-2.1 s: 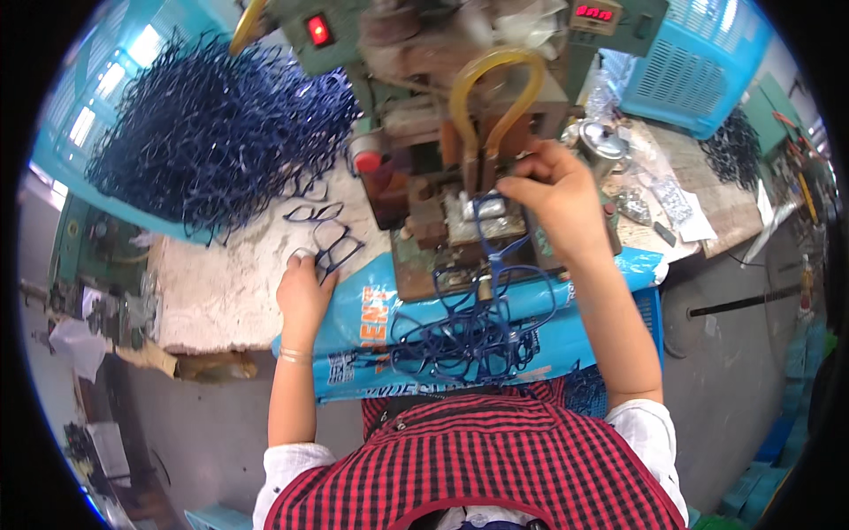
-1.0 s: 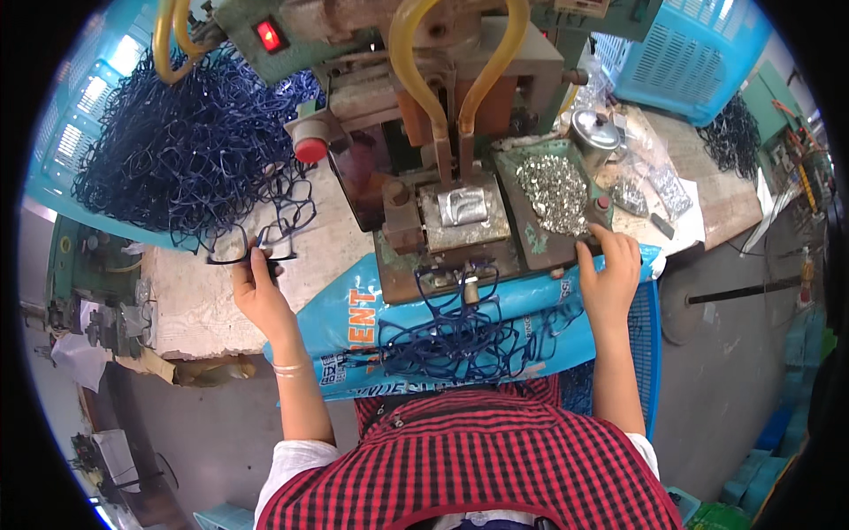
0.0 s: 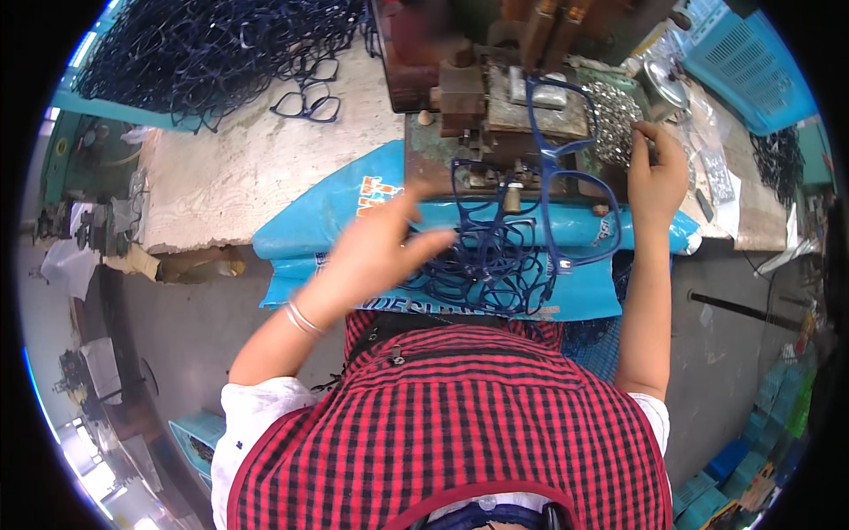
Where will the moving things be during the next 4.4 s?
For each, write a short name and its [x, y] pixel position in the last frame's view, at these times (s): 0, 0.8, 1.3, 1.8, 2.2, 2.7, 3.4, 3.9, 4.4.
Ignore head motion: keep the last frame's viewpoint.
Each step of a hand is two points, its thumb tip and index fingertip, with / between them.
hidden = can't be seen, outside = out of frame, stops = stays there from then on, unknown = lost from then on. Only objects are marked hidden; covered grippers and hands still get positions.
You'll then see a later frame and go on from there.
blue eyeglass frame: [306, 106] [312, 108] outside [545, 160] [570, 179] [560, 183] [560, 183] [560, 183] hidden
blue eyeglass frame: hidden hidden hidden [327, 81] [327, 81] [327, 81] [317, 107] [283, 22] [519, 177]
left hand: [449, 241]/[431, 203] [308, 125]/[314, 109] [293, 1]/outside [496, 200]/[496, 195] [541, 200]/[546, 191] [307, 96]/[292, 66] [320, 113]/[318, 109] [272, 30]/[262, 6] [498, 170]/[507, 161]
right hand: [637, 133]/[638, 129] [597, 108]/[600, 89] [540, 79]/[558, 41] [627, 173]/[640, 163] [610, 135]/[616, 129] [633, 131]/[634, 123] [615, 127]/[617, 111] [535, 76]/[557, 33] [620, 140]/[627, 126]

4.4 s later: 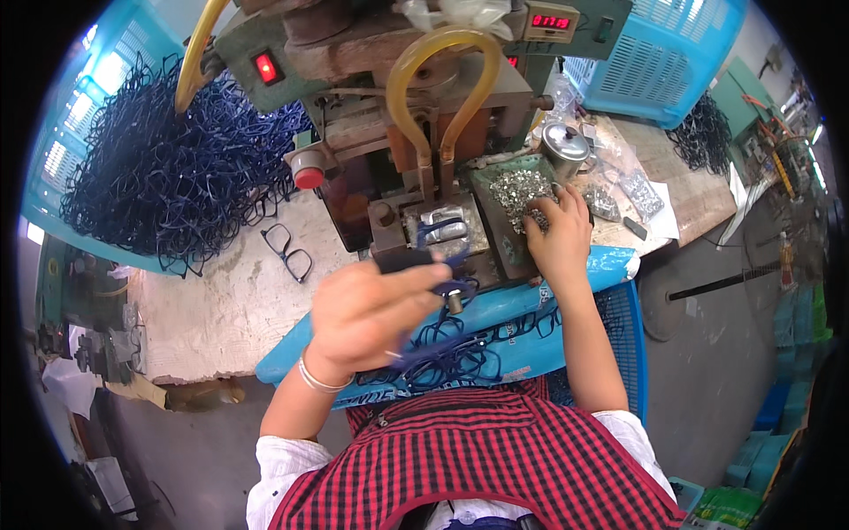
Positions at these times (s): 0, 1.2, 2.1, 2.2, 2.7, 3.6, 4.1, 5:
blue eyeglass frame: [444, 291] [419, 292] hidden hidden hidden hidden hidden hidden
blue eyeglass frame: [287, 252] [272, 257] [292, 174] [289, 169] [481, 269] [478, 279] [478, 279] hidden
blue eyeglass frame: hidden hidden hidden hidden hidden hidden [287, 255] [383, 277]
left hand: [422, 299]/[422, 298] [268, 284]/[276, 263] [269, 188]/[269, 182] [274, 184]/[274, 179] [459, 294]/[465, 296] [310, 147]/[304, 136] [298, 273]/[296, 266] [374, 281]/[356, 279]
right hand: [530, 215]/[534, 201] [525, 211]/[525, 201] [435, 216]/[452, 163] [439, 213]/[458, 160] [532, 208]/[537, 204] [543, 206]/[545, 199] [505, 210]/[506, 196] [454, 224]/[460, 173]

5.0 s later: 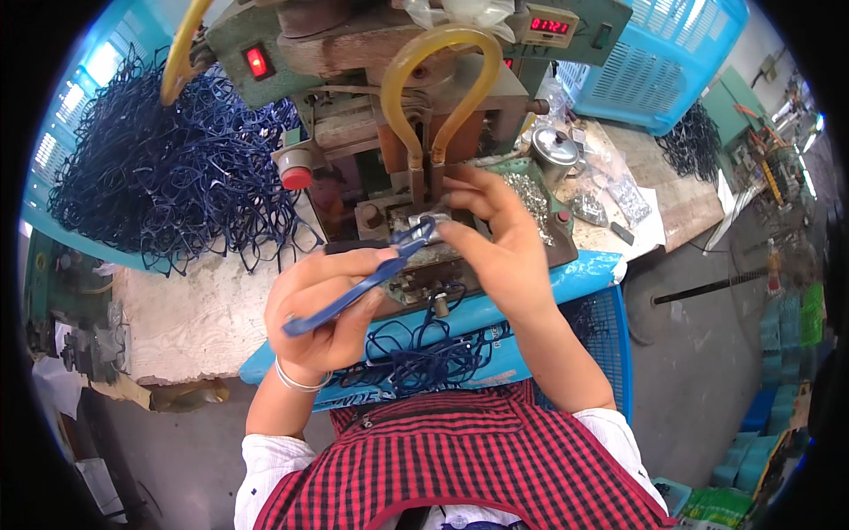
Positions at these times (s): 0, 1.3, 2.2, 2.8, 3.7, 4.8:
blue eyeglass frame: [371, 278] [272, 220] [309, 307] [483, 269] [484, 290] hidden
blue eyeglass frame: hidden hidden hidden hidden [254, 251] [440, 295]
left hand: [364, 283]/[346, 280] [272, 227]/[261, 220] [323, 319]/[308, 314] [460, 309]/[459, 301] [274, 273]/[278, 259] [414, 305]/[415, 300]
right hand: [445, 226]/[453, 175] [433, 216]/[446, 179] [434, 246]/[435, 233] [552, 203]/[551, 194] [552, 242]/[553, 231] [519, 220]/[524, 205]

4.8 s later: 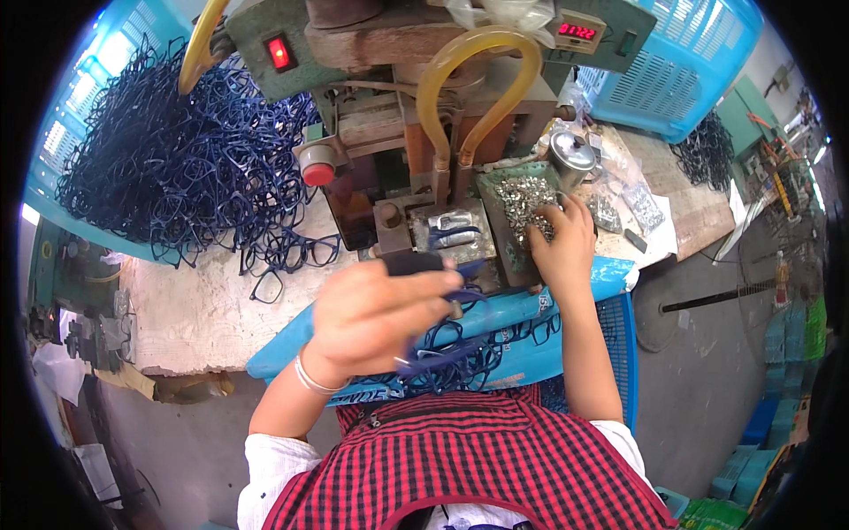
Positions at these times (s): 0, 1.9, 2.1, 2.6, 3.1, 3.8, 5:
blue eyeglass frame: [454, 298] [465, 262] [465, 262] hidden hidden hidden hidden
blue eyeglass frame: hidden hidden [284, 220] [234, 238] [312, 157] [475, 292] [479, 286]
left hand: [428, 307]/[430, 303] [60, 329]/[41, 332] [278, 223]/[293, 214] [244, 244]/[247, 221] [319, 166]/[322, 145] [456, 267]/[487, 287] [283, 227]/[280, 225]
right hand: [533, 225]/[538, 209] [456, 211]/[465, 170] [441, 215]/[460, 164] [449, 217]/[472, 171] [448, 214]/[466, 172] [539, 221]/[544, 214] [551, 247]/[550, 236]

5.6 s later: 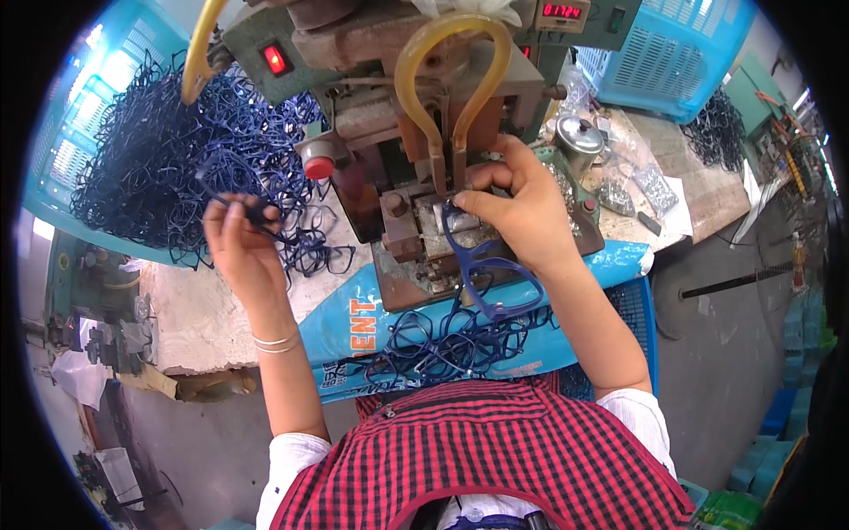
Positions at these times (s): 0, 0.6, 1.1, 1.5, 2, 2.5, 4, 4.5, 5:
blue eyeglass frame: [245, 205] [466, 297] [489, 275] [482, 277] [482, 277] [482, 277] hidden hidden hidden
blue eyeglass frame: hidden hidden hidden hidden [310, 241] [227, 216] [492, 275] [492, 275] hidden
blue eyeglass frame: hidden hidden hidden hidden hidden hidden [284, 266] [323, 252] [291, 159]
left hand: [233, 207]/[230, 199] [443, 306]/[438, 309] [457, 306]/[462, 295] [289, 271]/[307, 264] [310, 272]/[325, 266] [234, 214]/[242, 200] [200, 440]/[189, 408] [321, 216]/[313, 224] [279, 185]/[266, 182]
right hand: [461, 198]/[472, 146] [545, 209]/[552, 201] [552, 193]/[554, 187] [535, 193]/[534, 183] [506, 213]/[507, 193] [454, 198]/[472, 145] [566, 222]/[567, 210] [472, 194]/[480, 159] [451, 208]/[464, 156]

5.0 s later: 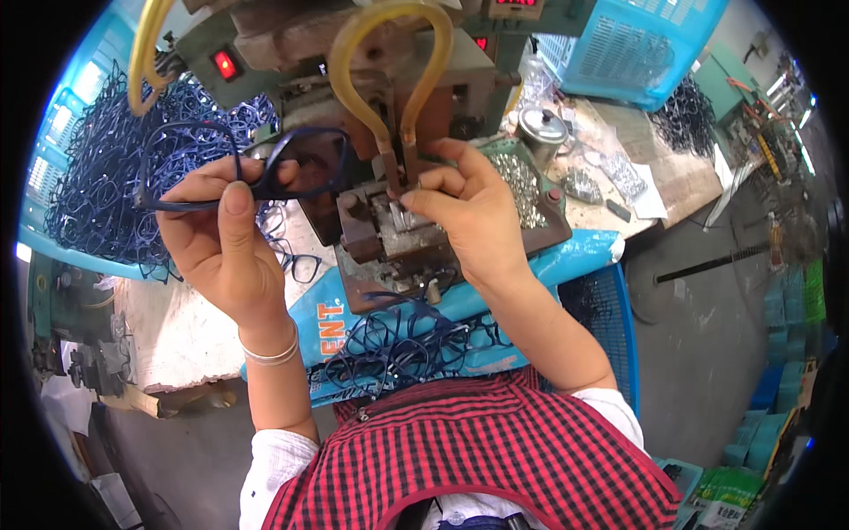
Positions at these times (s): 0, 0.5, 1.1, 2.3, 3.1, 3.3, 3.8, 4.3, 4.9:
blue eyeglass frame: [245, 166] [453, 272] [443, 256] [443, 256] hidden hidden hidden hidden hidden
blue eyeglass frame: hidden hidden hidden [229, 231] [259, 146] [401, 274] [448, 266] [448, 276] [448, 276]
left hand: [234, 193]/[221, 190] [431, 292]/[434, 297] [259, 289]/[259, 283] [220, 246]/[225, 238] [266, 179]/[236, 174] [385, 289]/[379, 287] [440, 291]/[438, 292] [203, 271]/[205, 259] [256, 239]/[253, 233]
right hand: [409, 206]/[422, 153] [519, 197]/[522, 191] [504, 182]/[506, 174] [484, 175]/[482, 165] [420, 201]/[441, 145] [480, 208]/[478, 176] [488, 211]/[487, 198] [512, 179]/[513, 171] [479, 206]/[479, 192]

